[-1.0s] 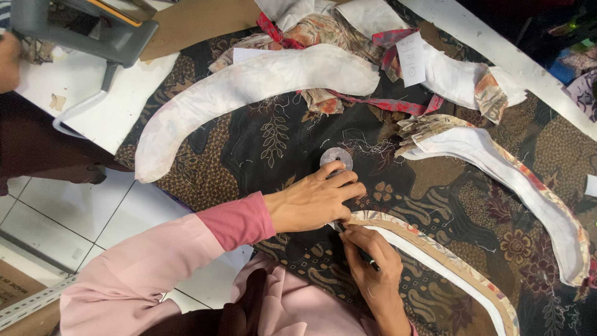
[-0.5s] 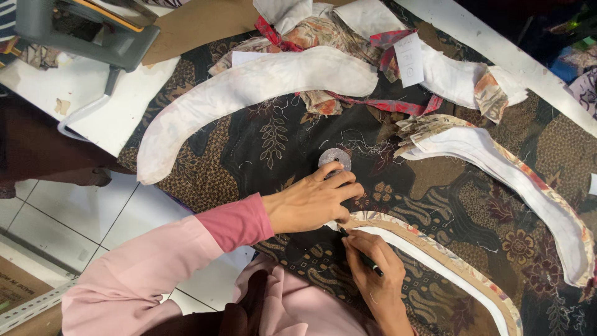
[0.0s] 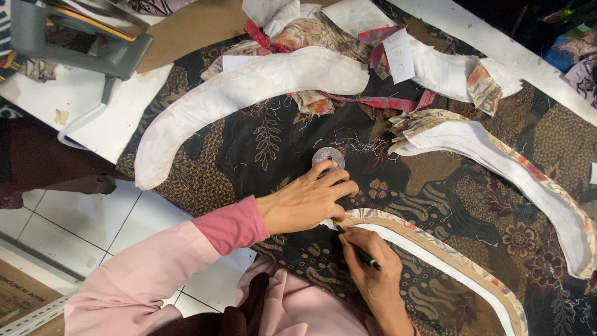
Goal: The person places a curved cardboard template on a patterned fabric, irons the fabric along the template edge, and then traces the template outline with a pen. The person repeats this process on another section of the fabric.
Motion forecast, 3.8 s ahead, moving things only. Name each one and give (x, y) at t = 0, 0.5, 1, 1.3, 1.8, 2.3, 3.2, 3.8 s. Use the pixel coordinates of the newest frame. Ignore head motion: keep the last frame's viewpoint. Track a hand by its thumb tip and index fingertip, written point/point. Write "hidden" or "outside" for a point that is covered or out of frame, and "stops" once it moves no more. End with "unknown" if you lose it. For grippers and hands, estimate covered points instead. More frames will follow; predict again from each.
dark green pen: (363, 254) (383, 252) (408, 248) (405, 247) (402, 250) (373, 251) (357, 255) (355, 254)
left hand: (332, 215)/(339, 220) (323, 213)/(340, 221) (329, 235)/(347, 218) (332, 238)/(346, 215) (326, 238)/(335, 228) (322, 245)/(326, 240) stops
right hand: (344, 242)/(350, 237) (359, 242)/(367, 236) (390, 235)/(402, 231) (387, 235)/(398, 231) (385, 238)/(397, 234) (354, 237)/(364, 233) (341, 245)/(350, 239) (340, 245)/(347, 240)

